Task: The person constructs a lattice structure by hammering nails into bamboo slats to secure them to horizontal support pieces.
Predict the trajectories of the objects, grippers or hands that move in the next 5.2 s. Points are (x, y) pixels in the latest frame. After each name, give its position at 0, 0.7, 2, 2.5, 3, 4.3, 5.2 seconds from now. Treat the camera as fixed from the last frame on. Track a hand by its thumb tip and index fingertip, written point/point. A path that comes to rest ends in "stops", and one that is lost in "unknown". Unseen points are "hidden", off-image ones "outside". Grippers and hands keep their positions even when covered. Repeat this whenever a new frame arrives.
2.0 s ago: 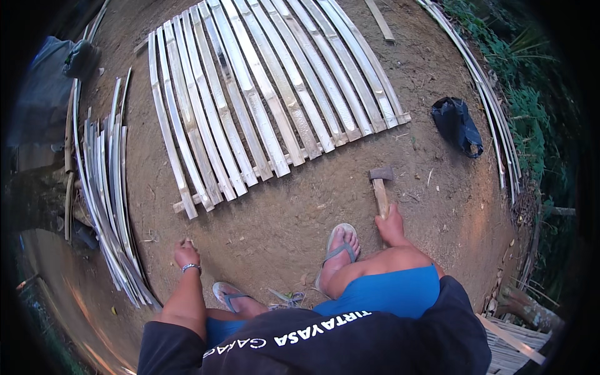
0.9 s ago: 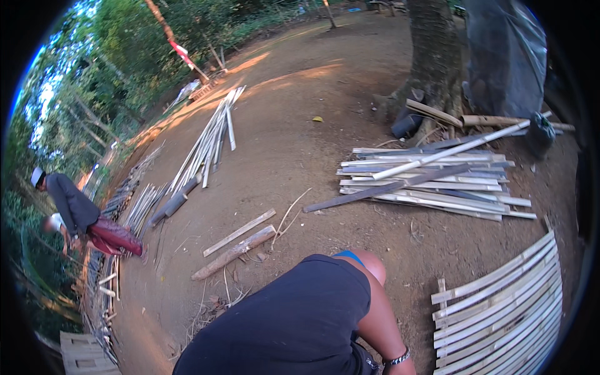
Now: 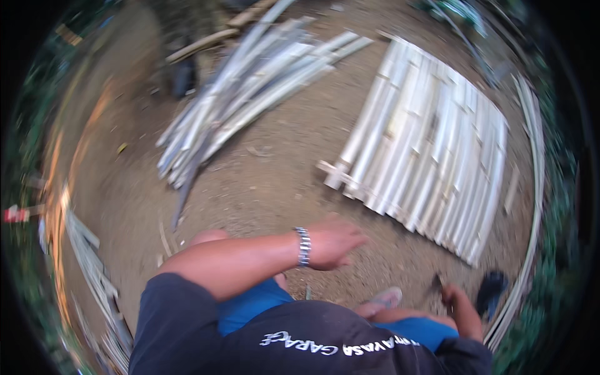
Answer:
hatchet with wooden handle: (444, 294) (410, 303) (419, 295) (417, 290) stops
left hand: (346, 263)/(365, 239) (329, 273)/(340, 252) (327, 274)/(334, 254) (323, 272)/(328, 253) stops
right hand: (438, 298)/(437, 290) (403, 299)/(403, 302) (409, 300)/(417, 298) (408, 294)/(418, 291) (406, 293)/(413, 292) stops

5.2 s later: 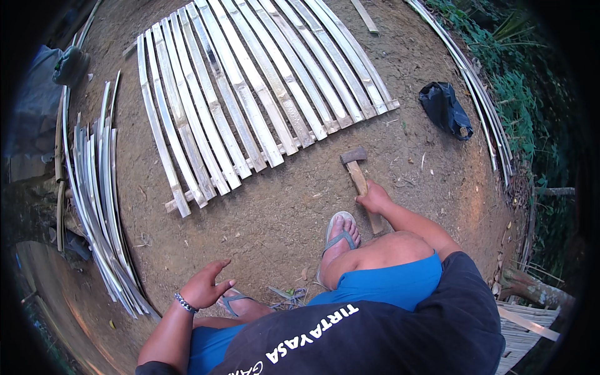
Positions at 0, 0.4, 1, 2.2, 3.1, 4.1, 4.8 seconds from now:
hatchet with wooden handle: (362, 184) (361, 184) (361, 186) (340, 173) (334, 166) (336, 161) (341, 159)
right hand: (357, 200)/(367, 188) (356, 200)/(366, 189) (355, 201)/(365, 189) (342, 186)/(347, 172) (340, 180)/(343, 169) (337, 170)/(343, 164) (350, 167)/(348, 160)

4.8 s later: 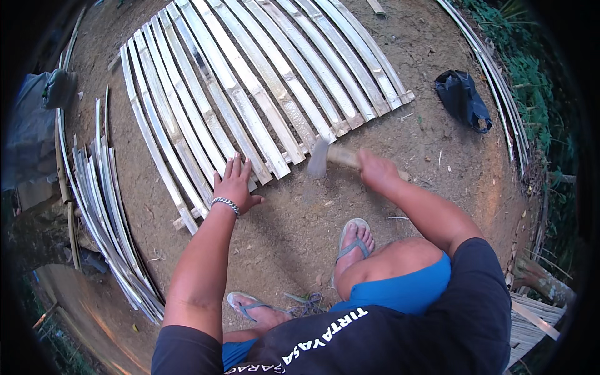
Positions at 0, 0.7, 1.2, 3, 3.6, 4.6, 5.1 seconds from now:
hatchet with wooden handle: (352, 160) (356, 154) (350, 171) (374, 185) (366, 183) (359, 183) (358, 192)
right hand: (362, 169)/(360, 161) (365, 159)/(364, 157) (366, 163)/(363, 160) (372, 199)/(378, 188) (366, 198)/(370, 185) (362, 205)/(370, 190) (347, 203)/(354, 195)

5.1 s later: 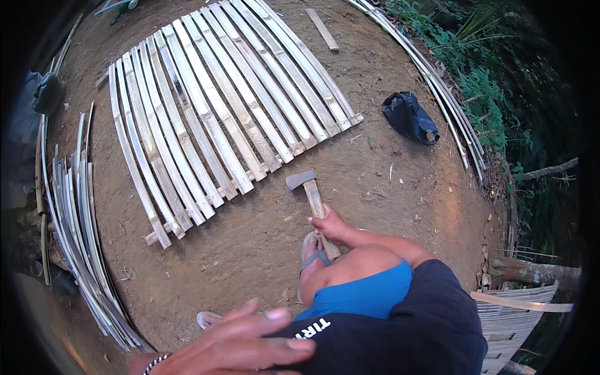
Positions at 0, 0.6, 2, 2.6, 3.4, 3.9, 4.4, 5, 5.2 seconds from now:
hatchet with wooden handle: (317, 208) (328, 187) (339, 182) (308, 187) (303, 190) (309, 188) (327, 185) (302, 184) (325, 185)
left hand: outside (207, 363)/(198, 340) (223, 171)/(220, 146) (223, 170)/(219, 145) unknown
right hand: (307, 218)/(314, 212) (315, 193)/(323, 189) (328, 189)/(337, 183) (301, 188)/(307, 185) (292, 191)/(299, 192) (298, 192)/(309, 189) (310, 191)/(320, 186) (304, 184)/(304, 187) (312, 182)/(310, 185)

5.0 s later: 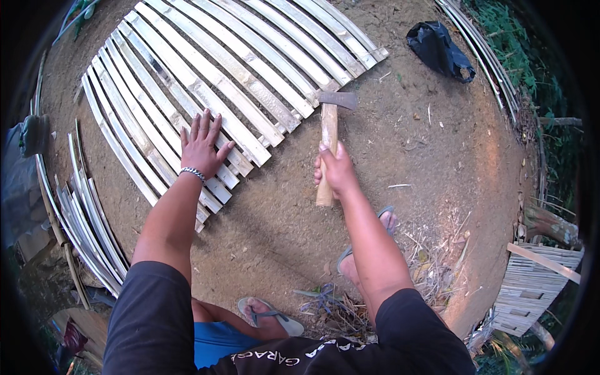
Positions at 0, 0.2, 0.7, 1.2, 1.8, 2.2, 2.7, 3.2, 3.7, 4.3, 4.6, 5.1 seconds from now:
hatchet with wooden handle: (329, 141) (354, 135) (328, 130) (332, 131) (352, 135) (359, 132) (348, 148) (335, 164) (215, 218) (181, 356) (228, 279) (184, 312)
bamboo slat lattice panel: (211, 82) (211, 82) (211, 82) (211, 82) (211, 82) (211, 82) (211, 82) (211, 82) (211, 82) (190, 59) (191, 57) (187, 70)
right hand: (332, 140)/(332, 143) (341, 137)/(339, 140) (332, 140)/(334, 143) (341, 136)/(341, 140) (341, 145)/(351, 142) (358, 150)/(351, 133) (356, 149)/(353, 143) (351, 157)/(369, 148) (308, 157)/(322, 144) (292, 224)/(290, 213) (327, 171)/(321, 160) (310, 199)/(307, 181)

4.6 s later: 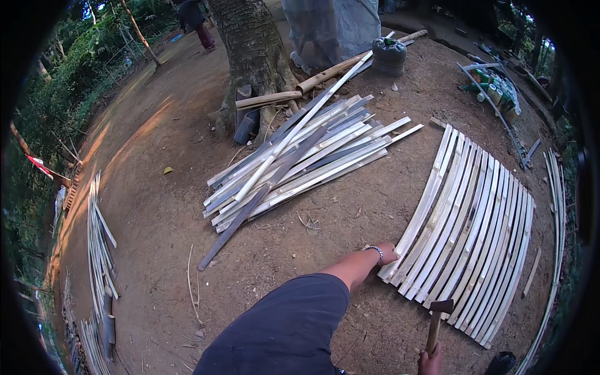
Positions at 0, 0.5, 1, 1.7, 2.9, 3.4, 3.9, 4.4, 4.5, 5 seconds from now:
hatchet with wooden handle: (433, 333) (421, 328) (393, 323) (405, 343) outside stops
bamboo slat lattice panel: (472, 232) (461, 229) (466, 246) (464, 245) (525, 279) (534, 262) (546, 229) (567, 255) (567, 269) hidden
left hand: (399, 259)/(391, 255) (405, 243)/(393, 252) (403, 237)/(392, 240) (369, 259)/(374, 253) (458, 250)/(462, 232) (464, 265)/(462, 243) (554, 175)/(514, 144) unknown
right hand: (422, 350)/(429, 344) (409, 348)/(418, 341) (378, 341)/(388, 334) (403, 363)/(407, 351) (484, 359)/(479, 354) unknown

